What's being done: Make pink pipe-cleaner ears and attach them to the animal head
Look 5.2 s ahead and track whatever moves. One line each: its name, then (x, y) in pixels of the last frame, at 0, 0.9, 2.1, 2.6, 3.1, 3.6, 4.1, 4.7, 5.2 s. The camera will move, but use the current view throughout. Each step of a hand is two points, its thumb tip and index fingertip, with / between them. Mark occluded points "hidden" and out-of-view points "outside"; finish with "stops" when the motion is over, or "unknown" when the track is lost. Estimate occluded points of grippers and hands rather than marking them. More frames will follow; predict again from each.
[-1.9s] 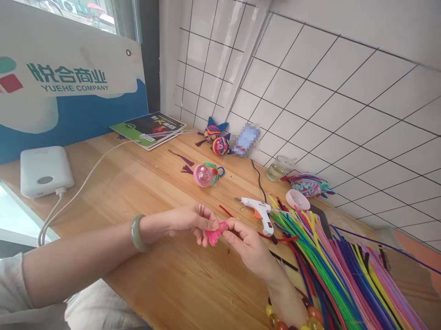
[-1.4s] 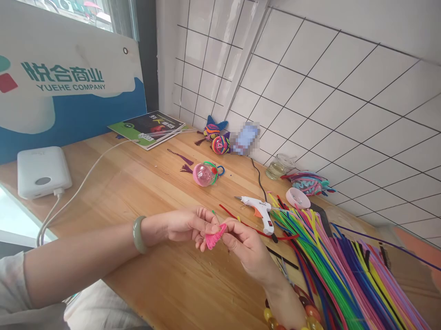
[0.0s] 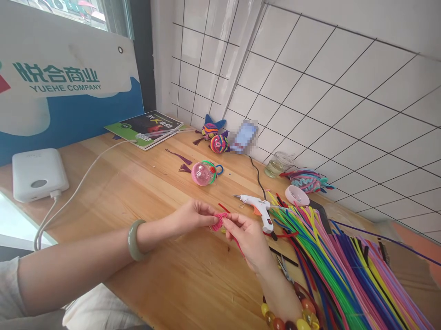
pink woven pipe-cleaner ear: (218, 222) (214, 224) (214, 228) (212, 229) (212, 234) (218, 222) (216, 224) (214, 225) (213, 229)
left hand: (221, 219)/(223, 223) (221, 214)/(219, 225) (220, 218)/(221, 226) (219, 220)/(218, 227) (219, 227)/(219, 233) (222, 213)/(226, 222) (222, 216)/(223, 222) (221, 215)/(221, 224) (220, 218)/(223, 227)
right hand: (225, 218)/(221, 220) (224, 220)/(221, 224) (225, 228)/(221, 232) (224, 229)/(219, 232) (220, 230)/(219, 227) (227, 217)/(223, 221) (226, 220)/(222, 224) (224, 221)/(220, 226) (227, 225)/(221, 229)

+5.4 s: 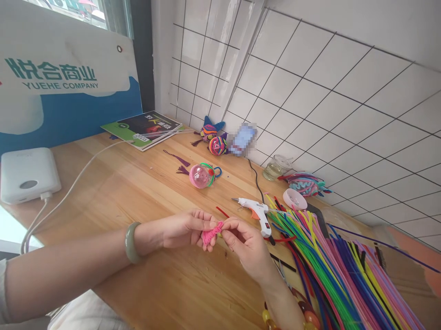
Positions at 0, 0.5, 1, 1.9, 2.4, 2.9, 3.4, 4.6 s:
pink woven pipe-cleaner ear: (210, 235) (209, 240) (214, 228) (211, 233) (210, 230) (207, 239) (211, 246) (214, 223)
left hand: (217, 225)/(219, 234) (218, 231)/(216, 241) (219, 222)/(223, 232) (221, 224)/(221, 229) (220, 221)/(217, 230) (219, 228)/(215, 239) (220, 233)/(217, 244) (218, 222)/(218, 228)
right hand: (224, 231)/(220, 233) (222, 233)/(217, 231) (226, 227)/(221, 228) (222, 224)/(218, 222) (222, 226)/(216, 222) (220, 232)/(218, 230) (221, 235)/(217, 235) (220, 223)/(217, 228)

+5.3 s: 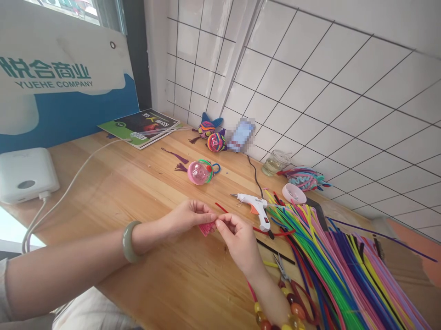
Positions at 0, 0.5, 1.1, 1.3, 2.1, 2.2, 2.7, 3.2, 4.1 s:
pink woven pipe-cleaner ear: (207, 227) (207, 224) (206, 228) (207, 227) (204, 233) (202, 236) (202, 246) (216, 227) (210, 233)
left hand: (219, 216)/(217, 223) (217, 212)/(216, 222) (218, 218)/(214, 224) (218, 217)/(214, 223) (216, 221)/(215, 228) (215, 224)/(215, 232) (215, 237)/(214, 248) (220, 220)/(221, 222) (219, 225)/(220, 229)
right hand: (218, 220)/(216, 222) (218, 219)/(215, 221) (216, 222)/(213, 225) (217, 221)/(213, 223) (217, 226)/(215, 229) (216, 229)/(216, 228) (213, 239)/(212, 237) (225, 219)/(220, 224) (222, 224)/(215, 230)

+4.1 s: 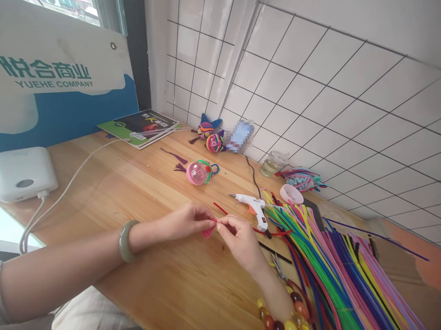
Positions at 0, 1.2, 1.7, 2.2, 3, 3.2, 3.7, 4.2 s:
pink woven pipe-cleaner ear: (208, 232) (196, 193) (204, 205) (206, 209) (206, 219) (206, 219) (206, 217) (203, 213)
red-handled scissors: (282, 277) (282, 277) (283, 290) (258, 271) (206, 230) (208, 230) (213, 228) (233, 279)
straight pink pipe-cleaner length: hidden (238, 186) (242, 204) (244, 210) (255, 226) (256, 226) (235, 212) (238, 207)
left hand: (216, 224)/(217, 228) (200, 184)/(201, 193) (207, 197)/(207, 202) (209, 201)/(209, 205) (211, 209)/(210, 215) (211, 209)/(211, 216) (211, 209)/(212, 215) (206, 199)/(211, 207)
right hand: (220, 224)/(213, 229) (282, 229)/(280, 232) (291, 308)/(281, 282) unknown

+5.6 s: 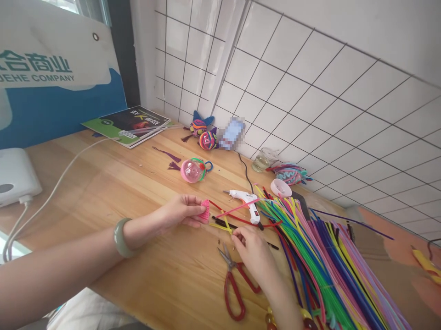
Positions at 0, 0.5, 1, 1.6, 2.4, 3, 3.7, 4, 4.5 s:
pink woven pipe-cleaner ear: (205, 211) (207, 211) (212, 221) (215, 228) (217, 229) (216, 229) (213, 222) stops
folded yellow pipe cleaner: (230, 230) (256, 221) (229, 224) (227, 225) (229, 228) (232, 229) (242, 228) (233, 227) (228, 224)
left hand: (208, 208)/(207, 210) (214, 218)/(207, 214) (218, 224)/(218, 228) (217, 227)/(219, 230) (219, 230)/(219, 231) (218, 222)/(213, 230) (215, 214)/(211, 224) (214, 211)/(212, 222) (215, 210)/(213, 224)
right hand: (236, 236)/(234, 240) (261, 226)/(256, 221) (238, 226)/(232, 229) (234, 227)/(228, 227) (231, 230)/(227, 229) (232, 230)/(226, 229) (243, 222)/(234, 221) (234, 228)/(227, 228) (226, 228)/(224, 224)

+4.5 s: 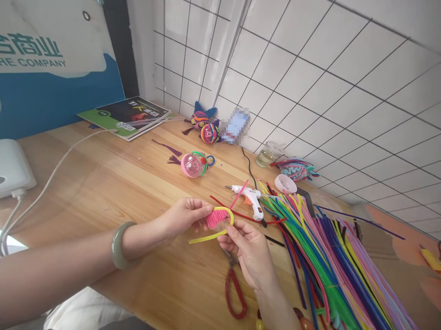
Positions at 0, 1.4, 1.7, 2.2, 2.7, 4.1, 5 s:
pink woven pipe-cleaner ear: (216, 218) (218, 225) (217, 228) (220, 227) (219, 228) (219, 227) (219, 223)
folded yellow pipe cleaner: (231, 223) (230, 244) (231, 251) (234, 251) (232, 250) (231, 249) (230, 238)
left hand: (216, 208)/(214, 222) (217, 215)/(220, 227) (218, 218)/(220, 227) (216, 209)/(226, 222) (220, 223)/(224, 208) (221, 224)/(220, 219) (218, 217)/(214, 215)

